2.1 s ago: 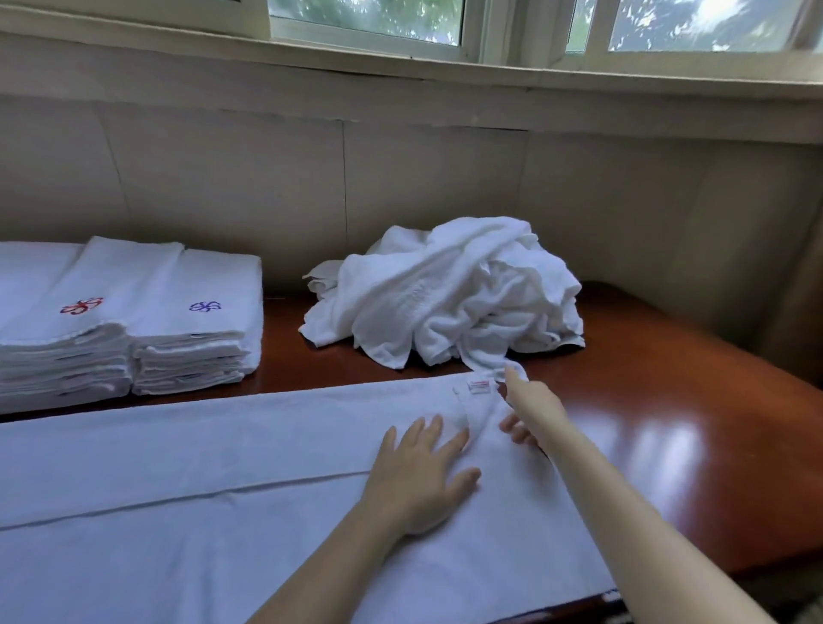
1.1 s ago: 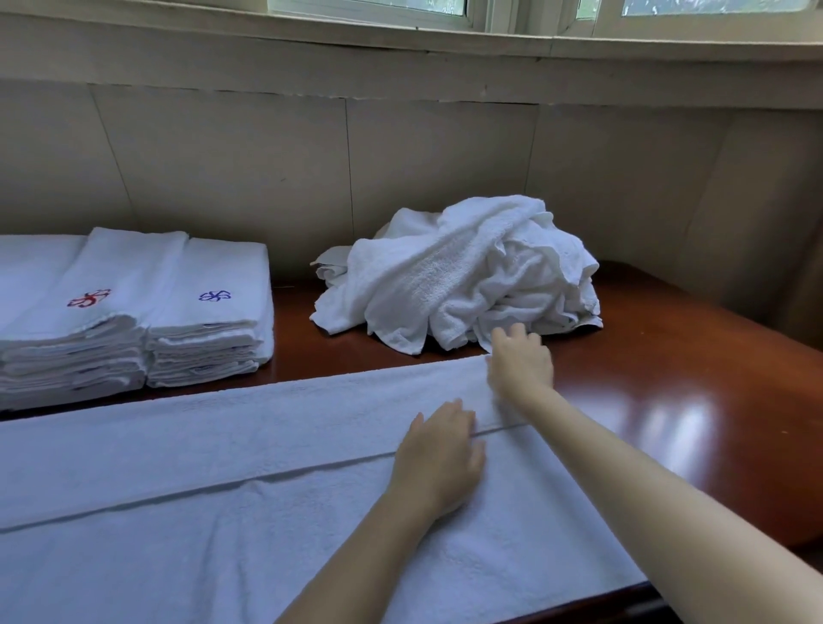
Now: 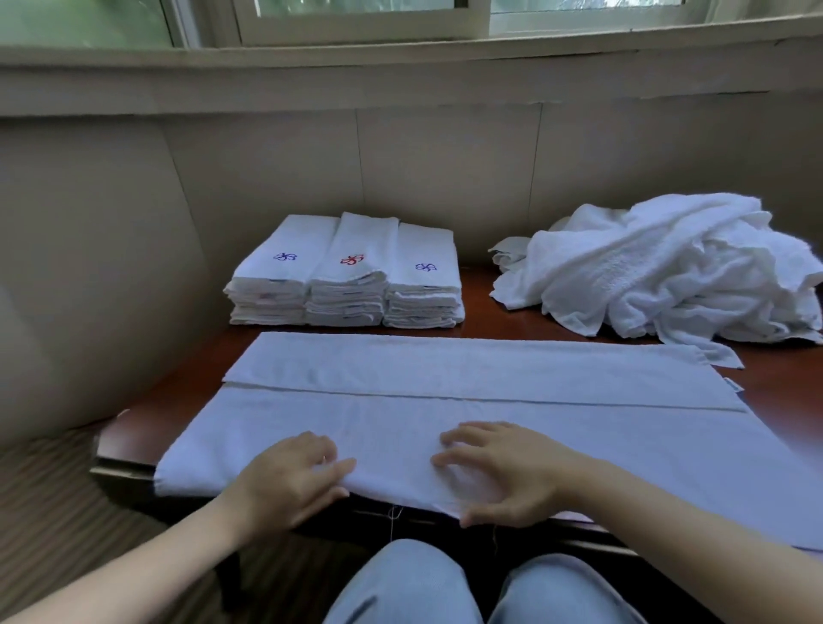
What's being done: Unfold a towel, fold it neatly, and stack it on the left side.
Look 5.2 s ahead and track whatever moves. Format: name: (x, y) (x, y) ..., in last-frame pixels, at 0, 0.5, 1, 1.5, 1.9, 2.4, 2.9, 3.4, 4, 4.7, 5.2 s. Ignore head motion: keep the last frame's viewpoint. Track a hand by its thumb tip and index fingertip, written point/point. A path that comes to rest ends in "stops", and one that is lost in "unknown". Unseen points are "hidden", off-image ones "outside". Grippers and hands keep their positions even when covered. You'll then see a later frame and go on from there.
white towel with red flower logo: (469, 425) (465, 400) (435, 366) (460, 369) (470, 391) (491, 413) (493, 414) (485, 389) (497, 391) (550, 387) (583, 382)
left hand: (353, 473)/(354, 458) (216, 416)/(238, 414) (266, 319)/(266, 327) (358, 329)/(352, 321) (457, 364)/(447, 342) (527, 387)/(513, 365) (520, 394)/(501, 363) (339, 357)/(320, 346) (283, 360)/(226, 352) (468, 352)/(474, 353) (490, 362)/(473, 335)
right hand: (455, 515)/(428, 455) (503, 435)/(482, 415) (476, 318)/(488, 328) (491, 331)/(516, 335) (673, 401)/(659, 406) (799, 442)/(789, 443) (597, 398)/(596, 386) (519, 370)/(517, 356) (430, 372)/(437, 352) (535, 324)/(499, 346) (688, 351)/(682, 337)

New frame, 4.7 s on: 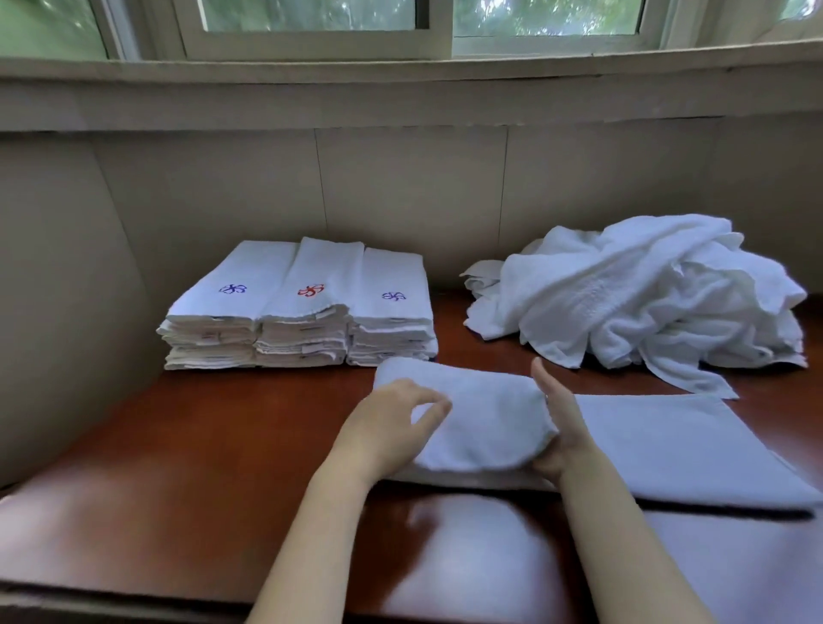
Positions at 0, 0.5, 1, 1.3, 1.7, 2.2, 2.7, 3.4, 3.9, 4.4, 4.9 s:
white towel with red flower logo: (540, 440) (573, 428) (605, 445) (596, 444) (581, 439) (488, 394) (457, 484) (459, 481) (401, 310) (396, 289) (400, 293)
left hand: (444, 402)/(451, 401) (470, 408)/(449, 375) (498, 412)/(446, 393) (494, 414)/(462, 421) (478, 418)/(465, 429) (450, 324)/(403, 305) (416, 441)/(400, 441) (422, 467)/(439, 434) (367, 269)/(370, 237) (370, 282)/(354, 286) (383, 288)/(366, 268)
right hand: (518, 364)/(479, 390) (687, 388)/(680, 373) (769, 430)/(761, 444) (771, 432)/(783, 430) (623, 431)/(618, 409) (502, 347)/(487, 344) (603, 409)/(631, 402) (530, 443)/(521, 406) (473, 237)/(450, 220) (411, 286)/(415, 286) (367, 260)/(366, 249)

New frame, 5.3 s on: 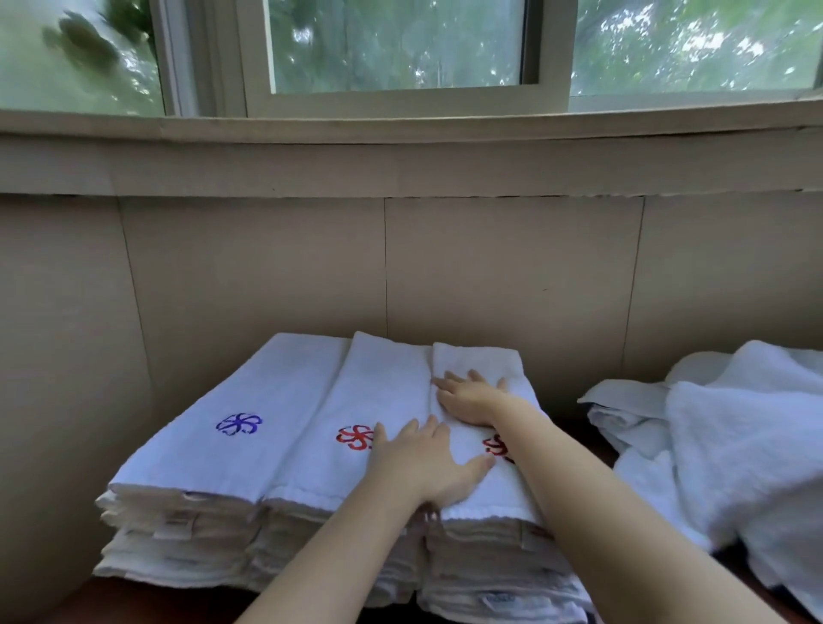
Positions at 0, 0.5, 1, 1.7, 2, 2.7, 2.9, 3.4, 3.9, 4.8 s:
white towel with red flower logo: (486, 431) (508, 424) (511, 431) stops
left hand: (486, 450)/(443, 416) outside/(490, 588) outside outside outside outside unknown
right hand: (443, 389)/(433, 377) (571, 518)/(520, 494) outside outside unknown

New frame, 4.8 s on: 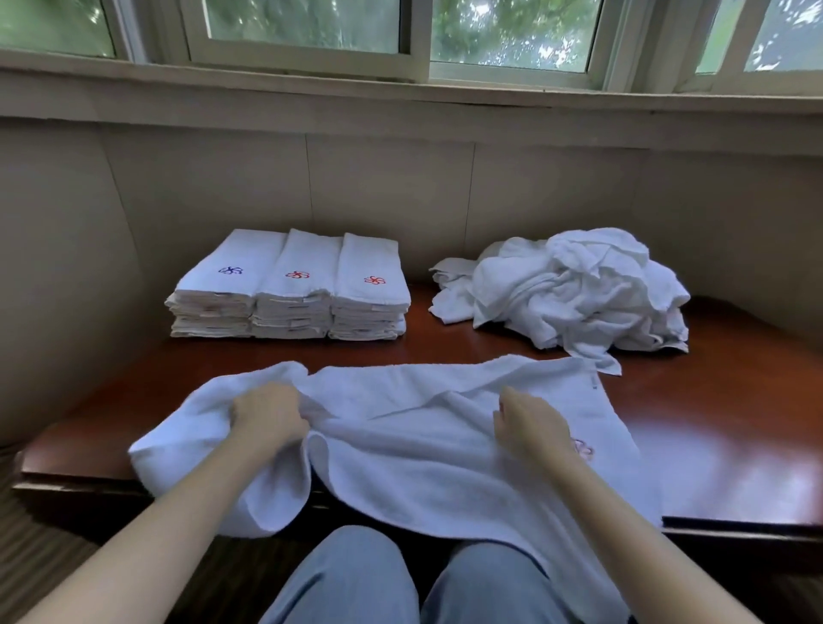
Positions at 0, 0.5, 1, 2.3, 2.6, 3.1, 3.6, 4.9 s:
white towel with red flower logo: (418, 444) (379, 447) (364, 434) (379, 442) (364, 428) (356, 409) (370, 431) (392, 442)
left hand: (298, 416)/(292, 416) (169, 389)/(160, 375) (269, 370)/(266, 333) (244, 365)/(247, 374) (234, 355)/(255, 353) (187, 330)/(195, 325) (161, 402)/(157, 384) (482, 407)/(495, 384)
right hand: (499, 406)/(505, 415) (466, 386)/(466, 371) (402, 356)/(399, 322) (507, 364)/(508, 365) (475, 356)/(474, 356) (494, 334)/(494, 325) (496, 398)/(488, 393) (569, 406)/(560, 390)

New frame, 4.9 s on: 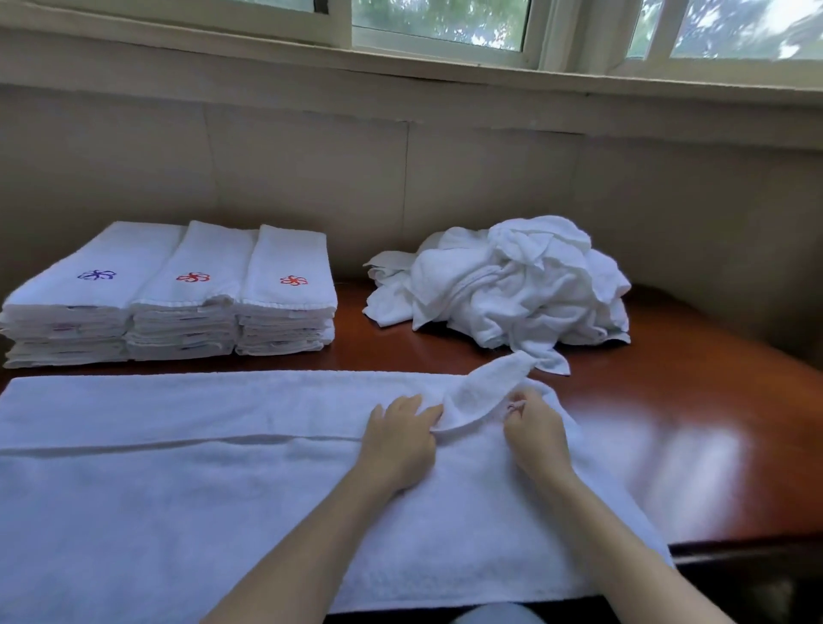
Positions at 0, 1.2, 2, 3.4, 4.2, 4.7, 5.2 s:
white towel with red flower logo: (315, 482) (361, 466) (336, 479) (256, 482) (269, 490) (264, 439) (288, 411)
left hand: (422, 428)/(437, 398) (464, 433)/(467, 398) (376, 419)/(392, 412) (196, 407)/(187, 379) outside outside (48, 383)/(58, 361)
right hand: (520, 418)/(509, 400) (539, 385)/(545, 374) (423, 384)/(432, 370) (232, 426)/(225, 396) (82, 602)/(76, 557) (253, 422)/(261, 425) (282, 364)/(311, 364)

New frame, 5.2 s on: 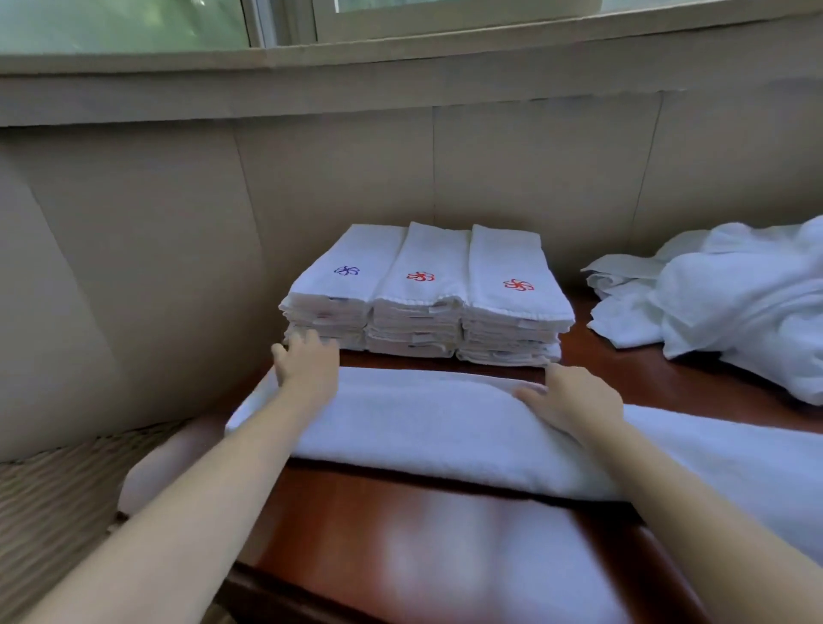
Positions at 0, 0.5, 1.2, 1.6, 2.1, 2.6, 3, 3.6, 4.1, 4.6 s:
white towel with red flower logo: (521, 437) (575, 473) (610, 486) (613, 491) (583, 492) (582, 472) (607, 481) (616, 494) (605, 480) (613, 497)
left hand: (320, 366)/(325, 346) (521, 411)/(527, 401) (638, 447)/(593, 407) (652, 459)/(611, 410) (641, 549)/(630, 488) (539, 442)/(519, 407) (499, 418)/(496, 409) (563, 441)/(538, 458) (469, 413)/(438, 383) (482, 447)/(487, 410)
right hand: (517, 381)/(547, 386) outside outside outside outside outside (818, 493)/(778, 465) (659, 472)/(684, 495) (591, 435)/(626, 408) (538, 451)/(524, 413)

